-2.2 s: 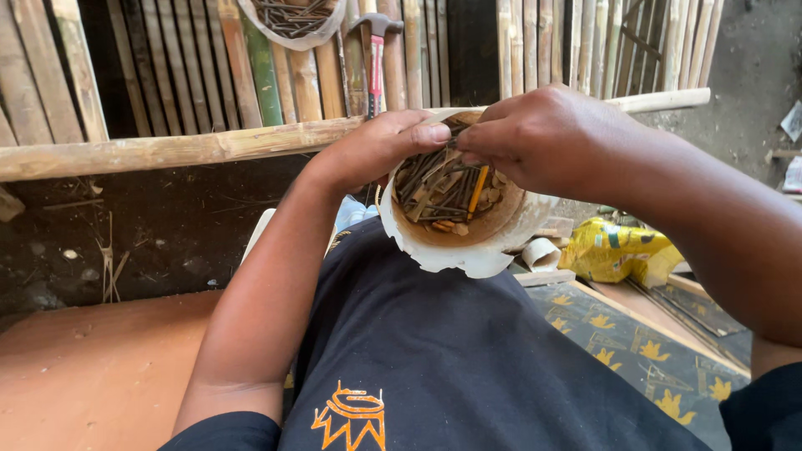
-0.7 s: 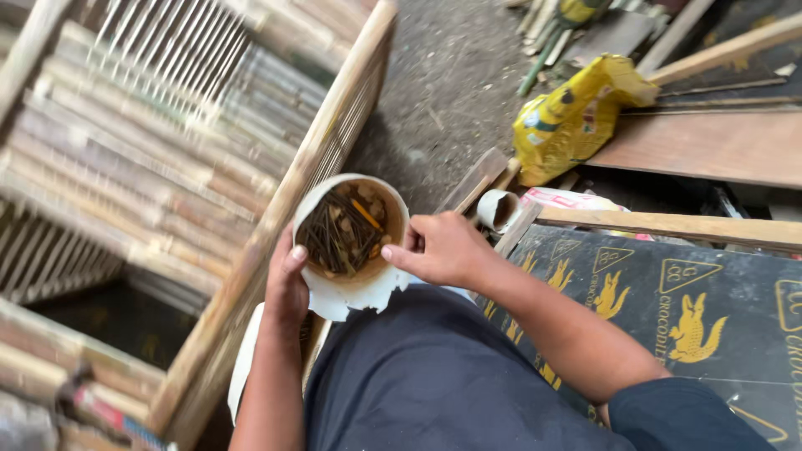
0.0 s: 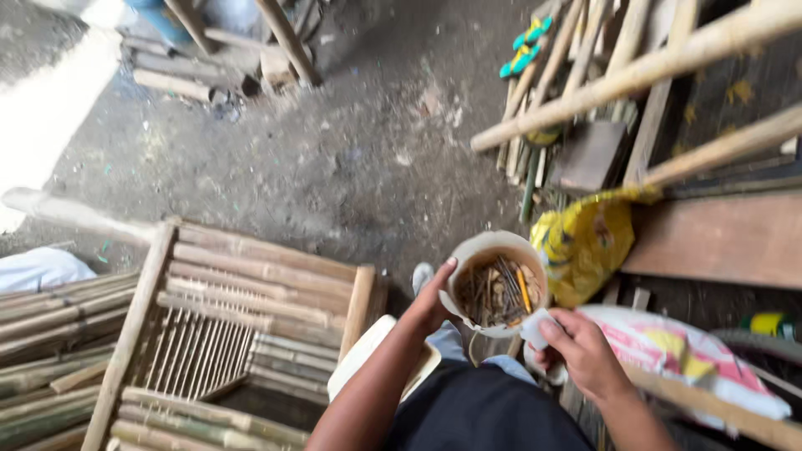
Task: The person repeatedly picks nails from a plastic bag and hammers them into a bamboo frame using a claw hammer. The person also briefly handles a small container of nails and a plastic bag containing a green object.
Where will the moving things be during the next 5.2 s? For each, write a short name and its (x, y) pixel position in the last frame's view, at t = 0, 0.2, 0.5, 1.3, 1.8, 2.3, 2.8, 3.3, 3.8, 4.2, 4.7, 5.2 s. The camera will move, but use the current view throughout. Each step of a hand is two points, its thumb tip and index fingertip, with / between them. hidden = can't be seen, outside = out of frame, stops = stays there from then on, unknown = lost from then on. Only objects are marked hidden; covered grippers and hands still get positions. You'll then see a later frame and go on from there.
white plastic container of nails: (496, 283) (521, 227) (535, 201) (529, 179) (538, 164) (546, 148) (554, 133) stops
dark worn container with green strap inside: hidden hidden hidden hidden (547, 130) (547, 130) (547, 130) (549, 131) (558, 136) (565, 129) (581, 124) (634, 140)
left hand: (449, 258)/(471, 264) (455, 214)/(461, 219) (465, 207)/(466, 214) (482, 254)/(476, 254) (514, 204)/(510, 206) (474, 173)/(470, 178) (473, 156)/(470, 159) (500, 173)/(497, 176) (491, 164)/(489, 167) (493, 163)/(490, 166) (483, 163)/(480, 167) (513, 135)/(511, 140)
right hand: (544, 323)/(530, 327) (558, 276)/(544, 280) (551, 244)/(540, 247) (520, 208)/(516, 209) (531, 206)/(527, 210) (516, 189)/(514, 193) (541, 164)/(538, 169) (550, 151)/(549, 155) (561, 156)/(567, 163) (572, 151)/(572, 152) (591, 153)/(591, 156) (641, 194)/(641, 196)

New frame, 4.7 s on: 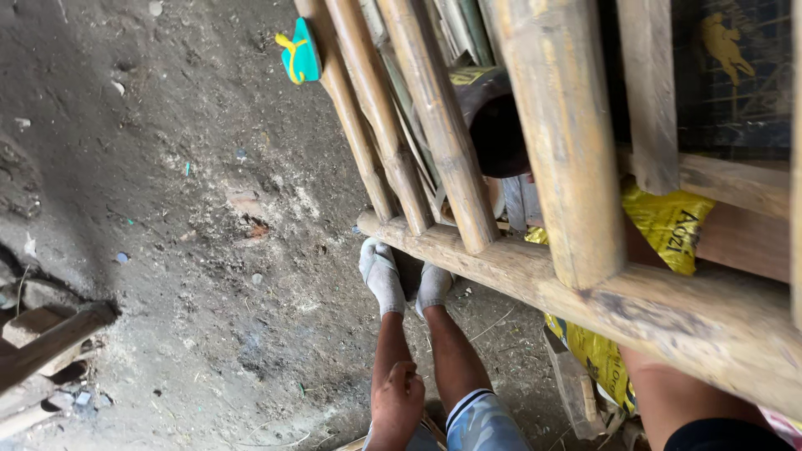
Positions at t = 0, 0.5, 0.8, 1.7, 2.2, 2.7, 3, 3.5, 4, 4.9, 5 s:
dark worn container with green strap inside: (491, 123) (643, 195) outside outside (469, 405) (621, 281) (583, 164) (460, 143) (442, 117) stops
left hand: (413, 377)/(412, 367) (434, 411)/(431, 388) outside/(465, 420) outside/(320, 450) outside/(370, 420) (420, 416)/(424, 385) (417, 372)/(419, 353) (431, 365)/(430, 344) (414, 395)/(418, 371) (443, 402)/(440, 383) (481, 392)/(473, 366)
right hand: (546, 160)/(546, 156) (710, 299)/(709, 287) outside outside outside/(548, 435) (657, 317)/(662, 306) (636, 202)/(638, 184) (512, 195)/(505, 188) (510, 265)/(504, 253) (494, 424)/(494, 411) (518, 423)/(519, 411)

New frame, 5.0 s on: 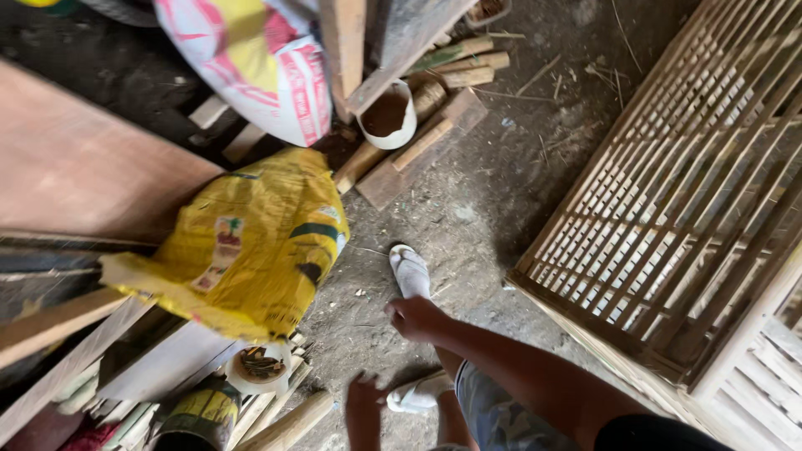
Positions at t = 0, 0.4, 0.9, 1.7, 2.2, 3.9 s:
yellow plastic sack: (248, 248) (244, 240) (233, 238) (245, 259) (279, 255) hidden
left hand: (364, 380)/(359, 369) (251, 308)/(258, 308) (335, 299)/(350, 300) (345, 323)/(364, 313) (337, 319)/(355, 303) (649, 129)/(606, 138)
right hand: (395, 319)/(390, 312) (376, 249)/(369, 246) (281, 294)/(283, 267) (297, 303)/(293, 271) (322, 198)/(337, 205) (613, 224)/(610, 224)

